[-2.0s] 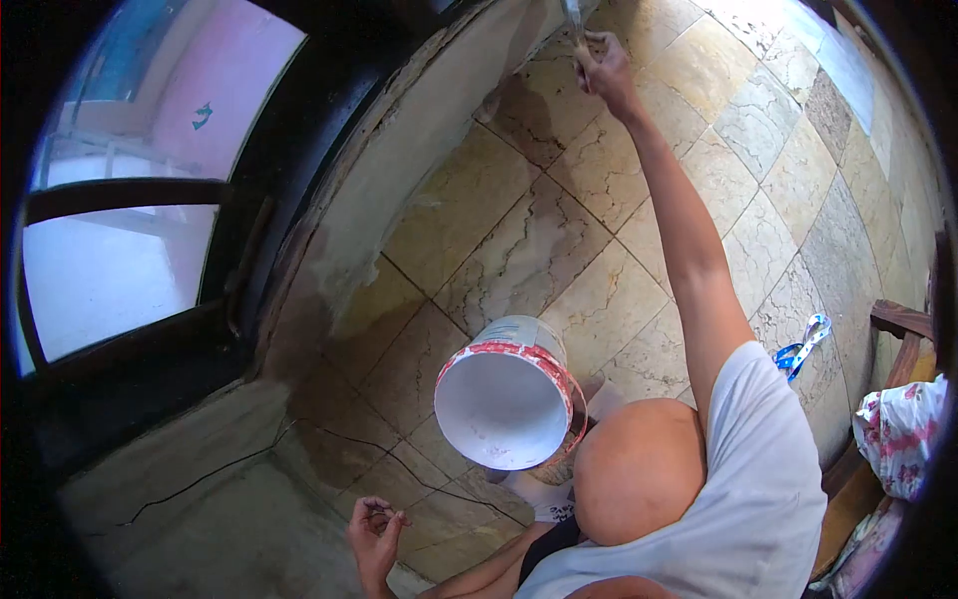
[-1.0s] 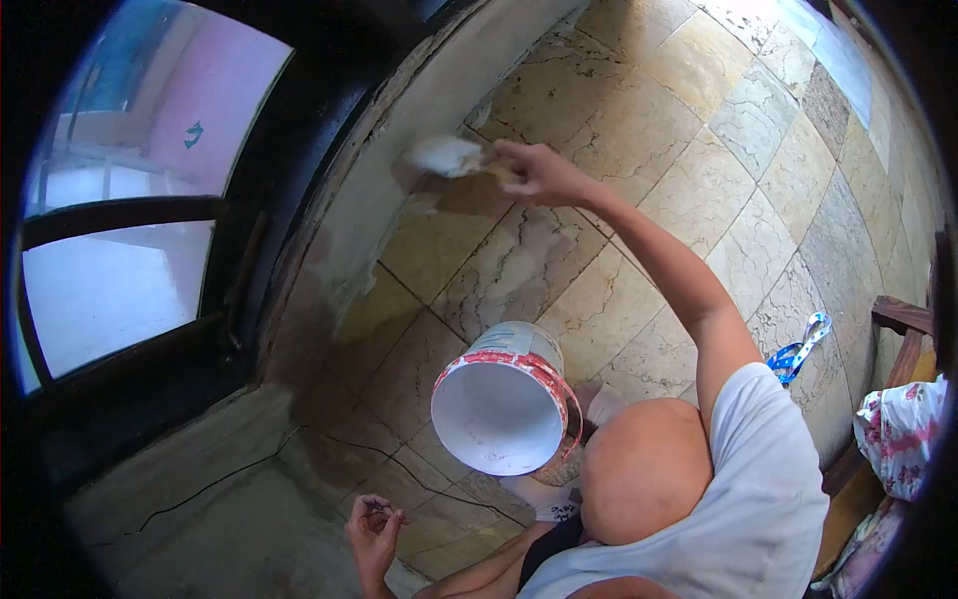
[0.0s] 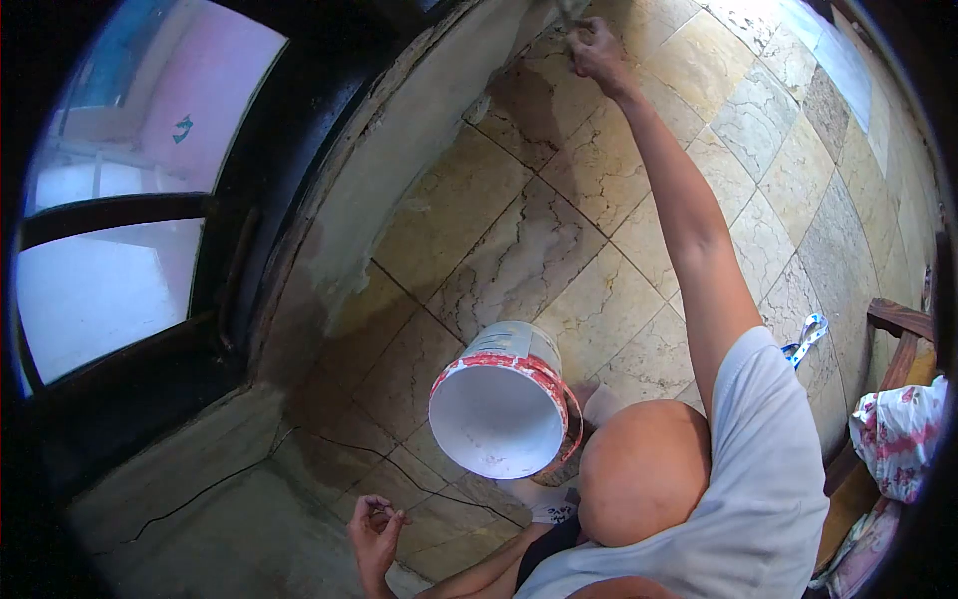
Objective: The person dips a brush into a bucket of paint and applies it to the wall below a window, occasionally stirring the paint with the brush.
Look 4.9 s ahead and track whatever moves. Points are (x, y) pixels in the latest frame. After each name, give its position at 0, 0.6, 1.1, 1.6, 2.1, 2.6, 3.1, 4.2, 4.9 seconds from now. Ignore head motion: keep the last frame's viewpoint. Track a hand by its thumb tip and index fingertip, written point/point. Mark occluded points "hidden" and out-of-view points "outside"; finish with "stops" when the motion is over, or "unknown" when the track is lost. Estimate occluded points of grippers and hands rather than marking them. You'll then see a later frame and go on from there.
wide paintbrush with wooden handle: (569, 18) (581, 37) (433, 202) (458, 362) (468, 445) (496, 424) (481, 451) (509, 451) (490, 461)
left hand: (401, 514)/(386, 505) (400, 512)/(386, 504) (421, 501)/(412, 499) (424, 524)/(407, 511) (406, 546)/(395, 535) (365, 485)/(360, 474) (357, 499)/(355, 486) (421, 417)/(439, 410) (390, 444)/(377, 408)
right hand: (565, 33)/(573, 26) (571, 62)/(578, 59) (460, 226)/(456, 208) (504, 340)/(495, 334) (484, 437)/(480, 432) (506, 433)/(501, 424) (495, 478)/(515, 463) (531, 477)/(549, 467) (513, 496)/(520, 489)

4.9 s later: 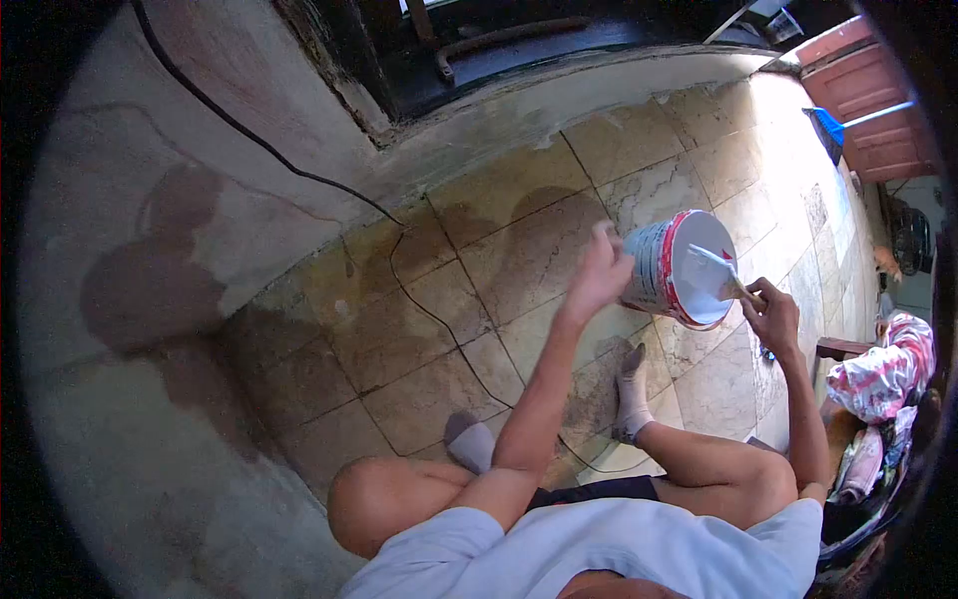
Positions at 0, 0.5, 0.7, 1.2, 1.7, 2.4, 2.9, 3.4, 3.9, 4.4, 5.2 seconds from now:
wide paintbrush with wooden handle: (724, 279) (721, 275) (716, 273) (718, 267) (723, 267) (735, 272) (533, 139) (426, 173) (522, 145) (505, 143) (605, 121)
left hand: (626, 260)/(609, 226) (689, 491)/(734, 413) (730, 468)/(754, 390) (800, 396)/(807, 351) (574, 513)/(568, 502) (523, 490)/(514, 485) (537, 506)/(519, 477) (538, 498)/(518, 469) (537, 497)/(518, 464) (536, 496)/(518, 459) (546, 501)/(529, 472)
right hand: (748, 301)/(754, 292) (745, 296)/(748, 282) (742, 291)/(745, 279) (739, 279)/(746, 274) (747, 278)/(759, 280) (762, 290)/(767, 304) (574, 178)/(577, 171) (466, 181)/(478, 173) (540, 172)/(549, 165) (534, 161)/(545, 153) (615, 148)/(621, 147)

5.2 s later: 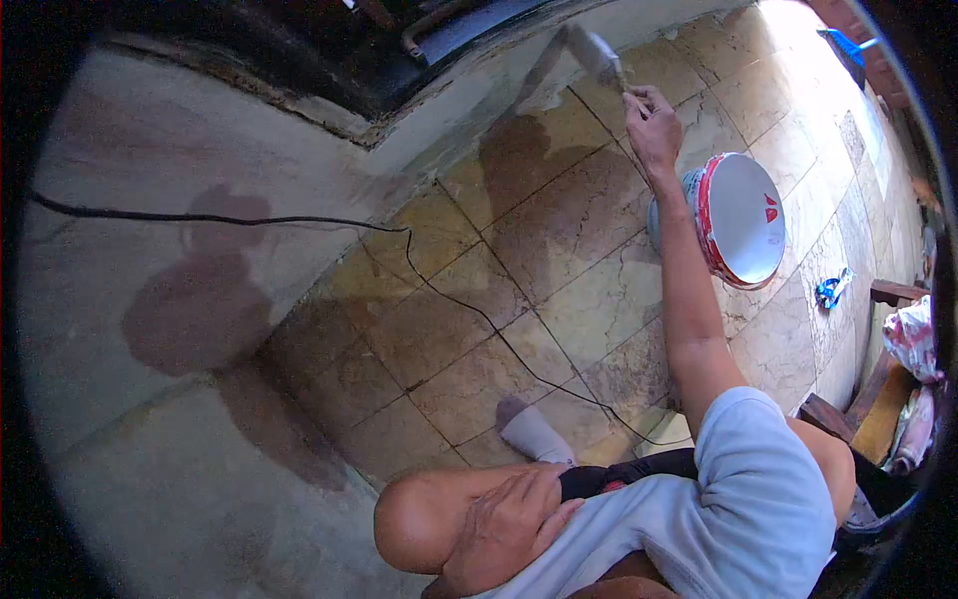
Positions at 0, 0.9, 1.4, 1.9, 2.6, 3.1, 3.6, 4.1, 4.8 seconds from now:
wide paintbrush with wooden handle: (606, 66) (521, 113) (565, 73) (641, 47) (620, 74) (441, 213) (610, 68) (421, 227) (562, 81)
left hand: (577, 507)/(560, 476) (576, 501)/(567, 468) (583, 498)/(570, 468) (583, 502)/(568, 473) (584, 496)/(570, 464) (586, 490)/(575, 458) (581, 494)/(566, 464) (594, 488)/(582, 457) (596, 490)/(578, 455)
right hand: (624, 94)/(631, 92) (562, 128)/(555, 114) (562, 109)/(564, 99) (637, 78)/(643, 75) (616, 101)/(622, 100) (483, 225)/(476, 216) (616, 101)/(619, 96) (458, 248)/(451, 236) (565, 122)/(570, 112)

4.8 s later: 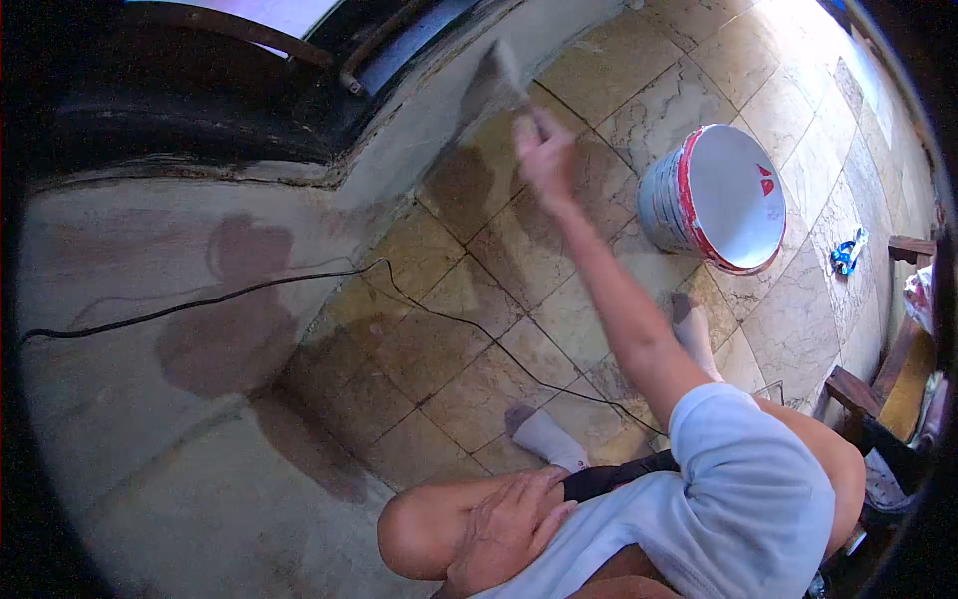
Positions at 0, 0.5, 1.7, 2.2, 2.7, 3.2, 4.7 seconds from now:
wide paintbrush with wooden handle: (513, 81) (372, 243) (513, 90) (410, 185) (559, 50) (466, 153) (540, 64)
right hand: (523, 124)/(530, 110) (414, 254)/(406, 244) (529, 130)/(535, 110) (455, 202)/(446, 189) (572, 83)/(572, 74) (505, 159)/(500, 150) (539, 97)/(548, 98)

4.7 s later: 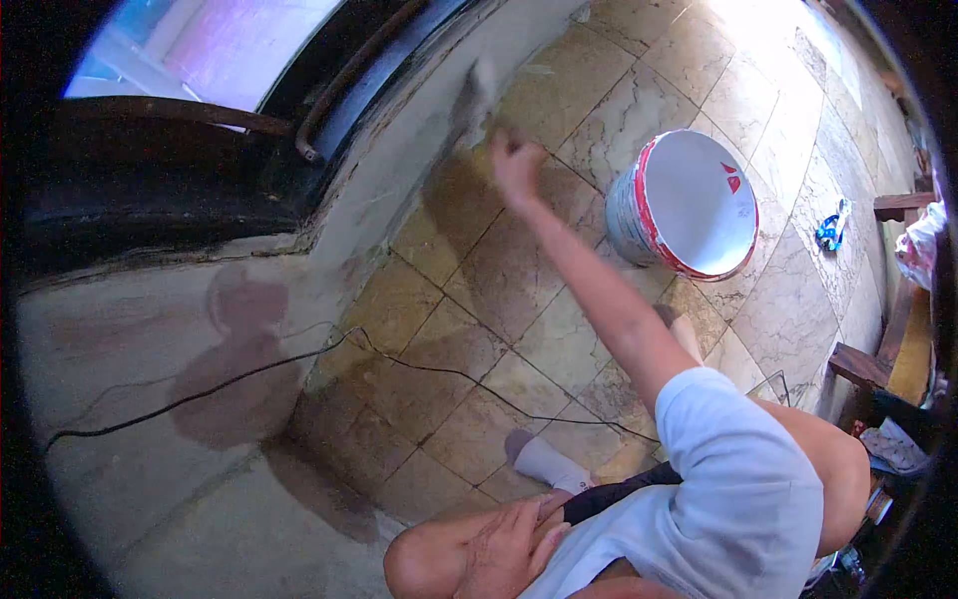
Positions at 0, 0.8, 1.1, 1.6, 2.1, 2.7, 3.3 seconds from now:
wide paintbrush with wooden handle: (488, 99) (478, 120) (532, 82) (392, 263) (394, 274) (455, 160) (380, 274)
right hand: (492, 133)/(502, 132) (503, 155)/(506, 148) (538, 122)/(546, 118) (432, 290)/(425, 275) (435, 286)/(428, 273) (489, 163)/(483, 153) (410, 304)/(408, 292)

